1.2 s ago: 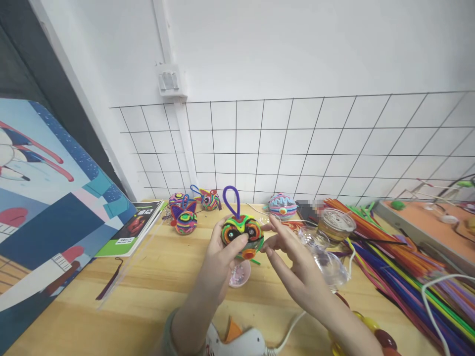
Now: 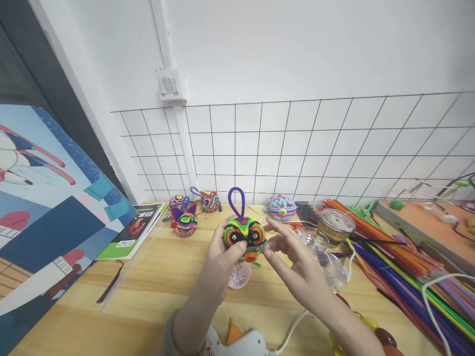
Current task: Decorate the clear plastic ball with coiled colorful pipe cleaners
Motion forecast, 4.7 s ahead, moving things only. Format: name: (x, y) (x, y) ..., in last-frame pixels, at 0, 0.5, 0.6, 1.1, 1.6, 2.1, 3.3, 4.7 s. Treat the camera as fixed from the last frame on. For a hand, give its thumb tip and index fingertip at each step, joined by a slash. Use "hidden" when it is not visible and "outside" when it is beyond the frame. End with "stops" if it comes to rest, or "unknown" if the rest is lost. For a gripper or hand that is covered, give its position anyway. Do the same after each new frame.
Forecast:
clear ball decorated with colorful pipe cleaners and a purple loop: (244, 239) (238, 234) (231, 230) (206, 223) (203, 222) (194, 222) (208, 223) (268, 257)
white hot glue gun with orange trigger: (235, 345) (235, 345) (235, 345) (218, 352) outside outside (233, 348) outside
left hand: (248, 239)/(237, 217) (232, 226)/(233, 211) (219, 219)/(225, 207) (193, 209)/(201, 203) (188, 209)/(199, 202) (178, 207)/(187, 203) (212, 217)/(206, 209) (253, 236)/(276, 244)
right hand: (269, 249)/(266, 221) (273, 246)/(274, 226) (270, 252)/(273, 246) (251, 345)/(244, 343) outside/(233, 351) outside/(232, 345) outside/(234, 331) (289, 287)/(296, 247)

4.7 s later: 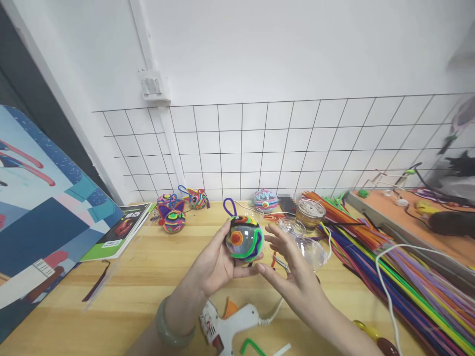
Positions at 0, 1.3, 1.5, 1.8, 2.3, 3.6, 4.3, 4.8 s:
clear ball decorated with colorful pipe cleaners and a purple loop: (244, 239) (261, 242) (262, 243) (264, 241) (273, 234) (271, 239) (265, 246) (275, 235)
left hand: (231, 222)/(252, 228) (256, 241)/(258, 235) (257, 241)/(259, 229) (241, 230)/(249, 231) (139, 209)/(144, 207) (211, 217)/(213, 216) (258, 252)/(256, 253) (171, 201)/(174, 206)
right hand: (261, 262)/(268, 229) (268, 247)/(261, 230) (268, 248)/(261, 229) (270, 248)/(265, 226) (275, 245)/(279, 217) (264, 257)/(284, 222) (267, 263)/(270, 233) (268, 250)/(283, 218)

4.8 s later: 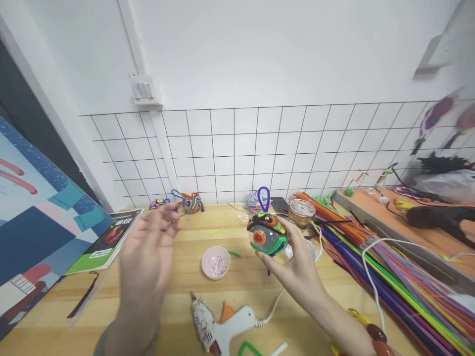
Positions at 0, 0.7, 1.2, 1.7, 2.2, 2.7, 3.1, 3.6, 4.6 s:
clear ball decorated with colorful pipe cleaners and a purple loop: (268, 235) (267, 234) (249, 249) (255, 255) (256, 255) (262, 261) (242, 243) (194, 215) (257, 259)
left hand: (164, 206)/(167, 211) (189, 211)/(177, 197) (242, 250)/(252, 232) (254, 265)/(255, 231) (265, 266)/(259, 234) (265, 272)/(266, 238) (237, 241)/(243, 226) (204, 218)/(181, 196) (265, 285)/(244, 220)
right hand: (262, 250)/(275, 218) (263, 252)/(278, 218) (263, 275)/(265, 231) (281, 251)/(277, 252) (269, 272)/(259, 268) (277, 281)/(267, 283) (287, 303)/(287, 320) (288, 317)/(303, 333) (280, 267)/(275, 269)

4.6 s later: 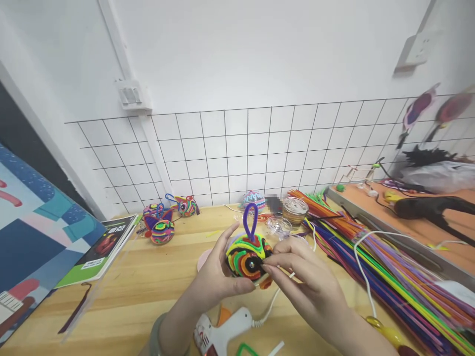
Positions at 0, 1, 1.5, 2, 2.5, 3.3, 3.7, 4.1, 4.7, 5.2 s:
clear ball decorated with colorful pipe cleaners and a purple loop: (249, 260) (251, 265) (211, 230) (185, 218) (207, 226) (243, 248) (208, 228) (138, 217) (216, 233) (236, 246)
left hand: (255, 286)/(236, 222) (261, 297)/(243, 229) (209, 235)/(207, 212) (171, 213)/(189, 206) (191, 218)/(212, 216) (226, 234)/(247, 236) (191, 220)/(211, 218) (109, 214)/(136, 202) (200, 223)/(215, 221) (224, 235)/(234, 230)
right hand: (270, 267)/(265, 269) (269, 260)/(269, 271) (336, 337)/outside outside (249, 276)/(240, 259) (258, 269)/(256, 274) (263, 319)/(271, 330) outside (256, 324)/(258, 329) (268, 255)/(271, 267)

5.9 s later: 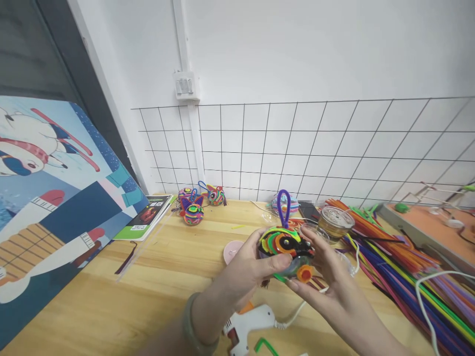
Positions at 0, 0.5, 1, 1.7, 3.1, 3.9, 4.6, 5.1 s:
clear ball decorated with colorful pipe cleaners and a purple loop: (285, 254) (288, 248) (289, 247) (283, 253) (213, 201) (219, 205) (240, 215) (250, 223)
left hand: (294, 256)/(287, 233) (265, 226)/(287, 226) (277, 236)/(288, 228) (285, 249)/(288, 233) (204, 193)/(210, 188) (213, 195)/(219, 191) (233, 205)/(241, 201) (244, 213)/(248, 210)
right hand: (290, 272)/(300, 229) (295, 266)/(303, 227) (296, 264)/(303, 225) (287, 279)/(303, 233) outside (384, 230)/(388, 240) (344, 238)/(339, 240) (358, 208)/(362, 203)

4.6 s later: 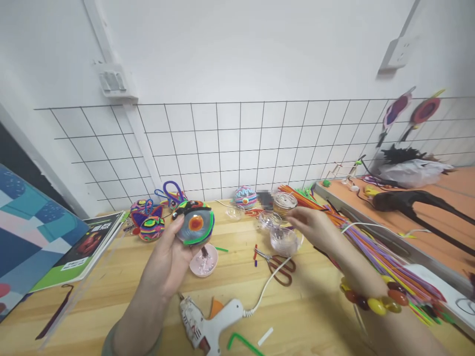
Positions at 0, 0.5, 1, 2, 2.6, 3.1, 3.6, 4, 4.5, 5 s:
clear ball decorated with colorful pipe cleaners and a purple loop: (193, 222) (204, 228) (213, 233) (217, 234) (211, 233) (212, 232) (214, 233) (211, 231) (215, 234) (220, 237)
long orange pipe cleaner: hidden hidden hidden (299, 188) (307, 200) (315, 159) (317, 166) (309, 161) (260, 238) (262, 226)
left hand: (183, 214)/(193, 208) (196, 219)/(201, 215) (217, 234)/(207, 212) (222, 236)/(208, 213) (217, 232)/(204, 210) (216, 233)/(204, 207) (219, 234)/(207, 211) (214, 228)/(206, 212) (201, 218)/(214, 217) (224, 237)/(220, 220)
right hand: (289, 219)/(287, 222) (299, 190)/(301, 186) (298, 192)/(297, 187) (304, 199)/(307, 197) (300, 192)/(301, 189) (308, 172)/(307, 169) (307, 175)/(306, 173) (305, 166)/(304, 162) (309, 231)/(277, 217) (294, 230)/(265, 216)

